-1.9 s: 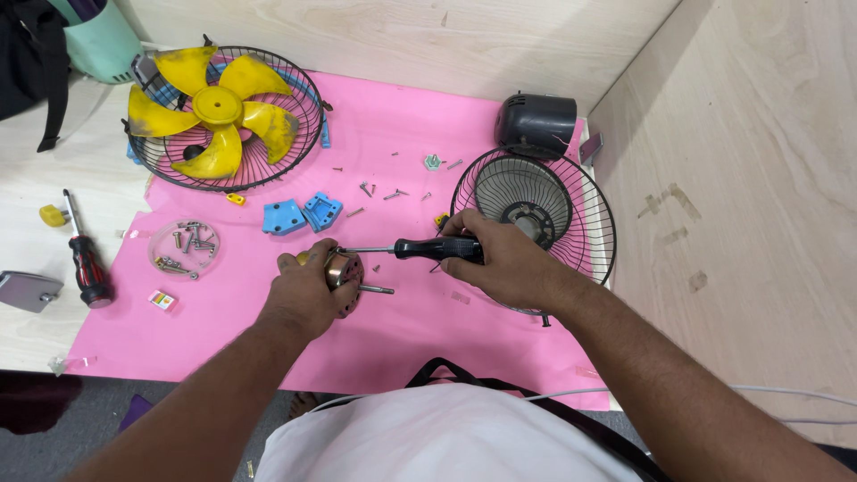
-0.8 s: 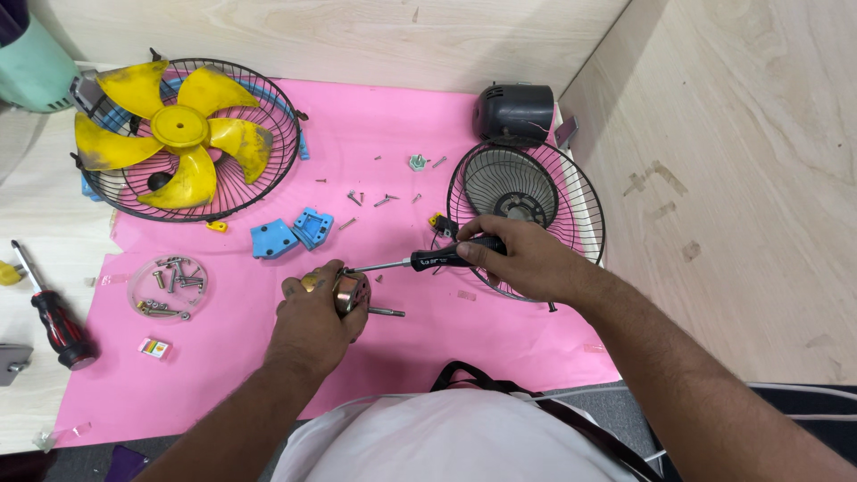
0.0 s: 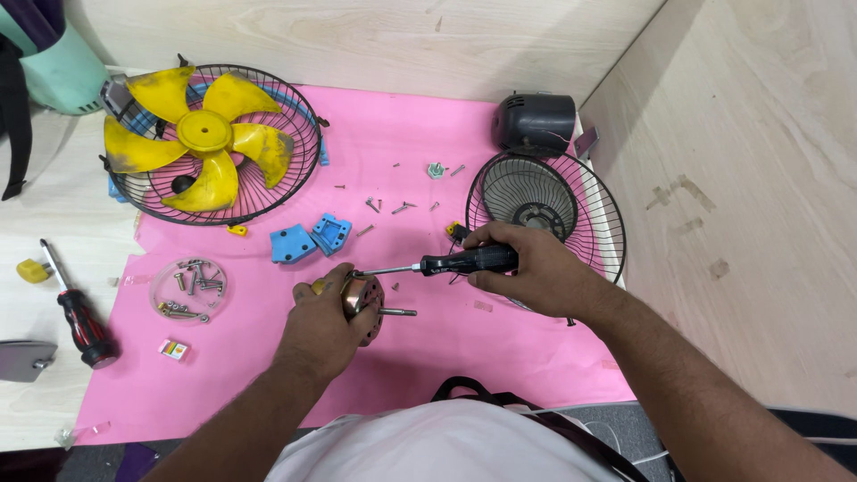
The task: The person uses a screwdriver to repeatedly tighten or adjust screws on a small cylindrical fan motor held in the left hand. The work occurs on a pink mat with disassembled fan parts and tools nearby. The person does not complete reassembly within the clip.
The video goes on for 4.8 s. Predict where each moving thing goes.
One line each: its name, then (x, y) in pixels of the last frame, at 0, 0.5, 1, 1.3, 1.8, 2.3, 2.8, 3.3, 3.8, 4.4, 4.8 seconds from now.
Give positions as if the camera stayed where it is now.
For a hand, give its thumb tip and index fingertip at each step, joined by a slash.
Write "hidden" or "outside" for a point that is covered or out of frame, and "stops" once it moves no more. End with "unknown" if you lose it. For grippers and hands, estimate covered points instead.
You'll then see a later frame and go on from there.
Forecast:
black-handled screwdriver: (442, 264) (441, 269) (440, 268) (439, 270) (440, 263) (438, 268) (434, 265) (428, 252) stops
right hand: (474, 284)/(468, 248) (469, 289)/(470, 261) (462, 269)/(466, 254) (477, 290)/(478, 256) (472, 272)/(471, 239) (470, 280)/(470, 253) (465, 274)/(469, 252) (454, 255)/(459, 228) (450, 245)/(462, 243) (459, 233)/(462, 223) (461, 248)/(472, 239)

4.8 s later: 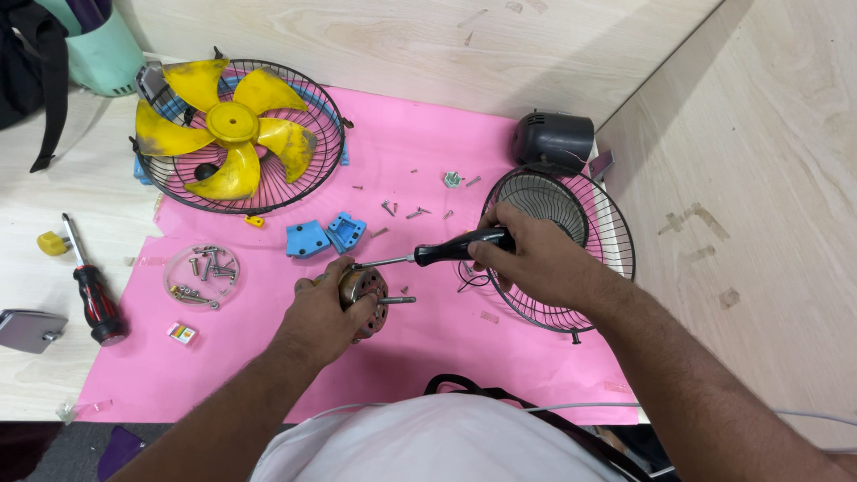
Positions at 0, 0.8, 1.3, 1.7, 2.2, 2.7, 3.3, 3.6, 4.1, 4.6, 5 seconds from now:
right hand: (474, 248)/(484, 241) (470, 231)/(477, 223) (469, 242)/(477, 222) (469, 225)/(478, 227) (467, 234)/(483, 235) (478, 257)/(475, 221) (466, 253)/(476, 250) (461, 253)/(474, 247) (470, 261)/(479, 245) stops

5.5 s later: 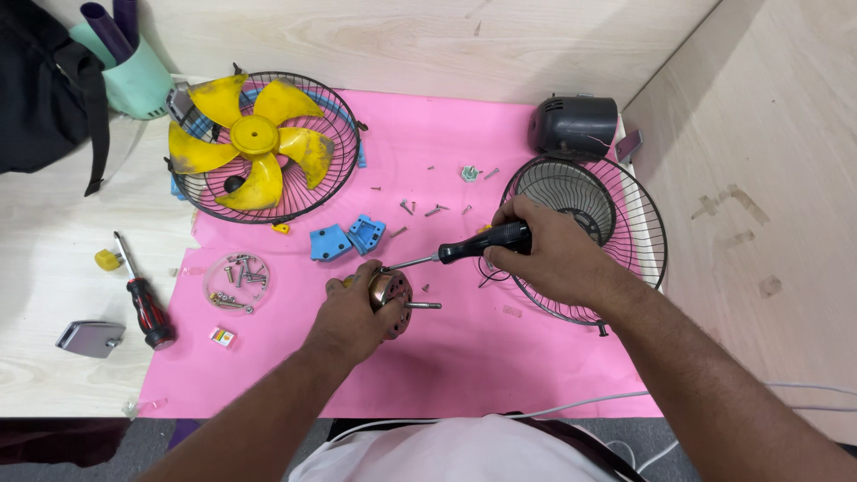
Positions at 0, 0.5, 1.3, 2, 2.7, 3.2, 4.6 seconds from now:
right hand: (491, 258)/(500, 232) (485, 249)/(496, 227) (487, 262)/(489, 229) (495, 278)/(491, 237) (485, 267)/(493, 244) (483, 279)/(488, 241) (483, 261)/(495, 251)

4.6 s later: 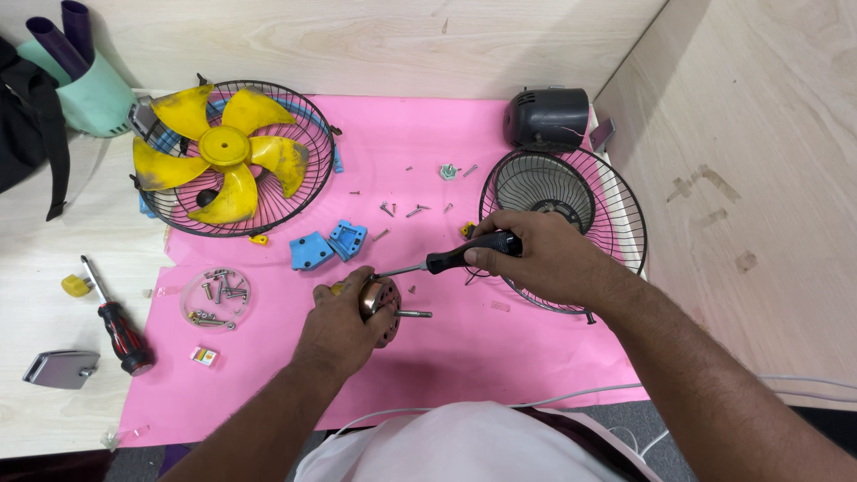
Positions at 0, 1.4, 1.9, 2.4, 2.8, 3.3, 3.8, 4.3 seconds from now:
cylindrical metal fan motor: (374, 309) (384, 301) (420, 300) (445, 297) (448, 303) (462, 298) (481, 266) (476, 257)
black-handled screwdriver: (449, 258) (479, 218) (524, 201) (559, 179) (564, 184) (581, 176) (648, 136) (637, 143)
left hand: (391, 314)/(366, 270) (394, 297)/(371, 265) (429, 293)/(401, 258) (458, 288)/(427, 253) (457, 298)/(431, 256) (473, 291)/(444, 251) (491, 264)/(463, 215) (491, 253)/(460, 201)
right hand: (468, 261)/(480, 250) (507, 228)/(508, 215) (569, 169)/(564, 164) (639, 143)/(622, 153) (614, 152)/(600, 155) (626, 150)/(600, 154) (704, 107)/(694, 112) (677, 120)/(689, 110)

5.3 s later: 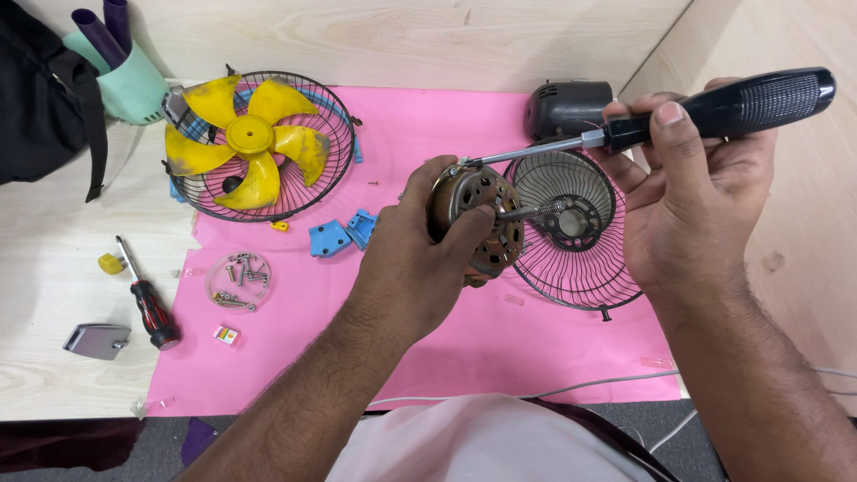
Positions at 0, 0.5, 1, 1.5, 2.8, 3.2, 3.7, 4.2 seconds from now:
cylindrical metal fan motor: (473, 221) (468, 222) (456, 229) (446, 242) (390, 280) (390, 288) stops
black-handled screwdriver: (640, 130) (631, 132) (618, 138) (573, 166) (474, 243) (467, 248) stops
left hand: (485, 213)/(465, 166) (485, 221)/(450, 159) (476, 228)/(434, 168) (458, 240)/(422, 185) (401, 285)/(376, 244) (404, 294)/(380, 250) (411, 296)/(390, 251) (407, 292)/(389, 247)
right hand: (671, 111)/(708, 96) (660, 115)/(702, 88) (624, 128)/(687, 93) (572, 153)/(617, 135) (508, 253)/(504, 231) (494, 254)/(499, 236) (498, 263)/(502, 238) (495, 263)/(504, 239)

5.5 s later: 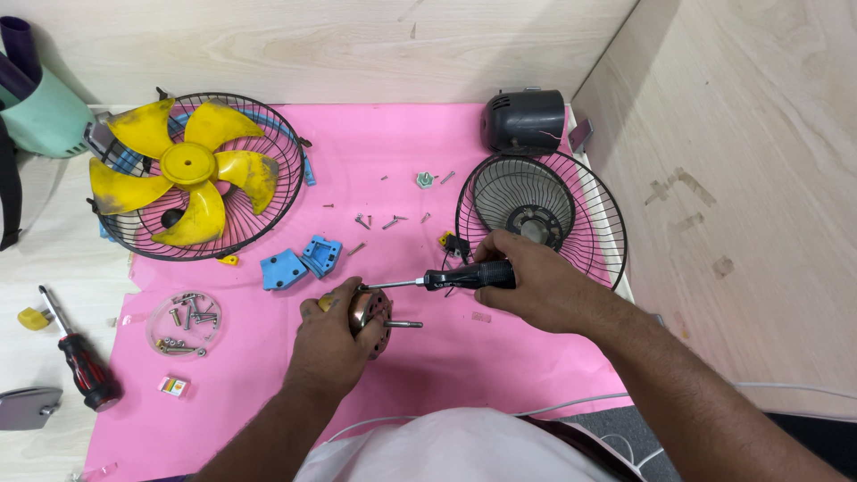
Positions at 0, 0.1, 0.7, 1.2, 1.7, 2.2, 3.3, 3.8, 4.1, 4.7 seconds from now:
right hand: (479, 300)/(482, 265) (476, 301)/(482, 270) (475, 294)/(482, 263) (469, 296)/(479, 266) (468, 277)/(484, 284) (469, 276)/(476, 276) (477, 291)/(486, 267) (476, 284)/(482, 269) (480, 295)/(485, 260) (473, 294)/(476, 262)

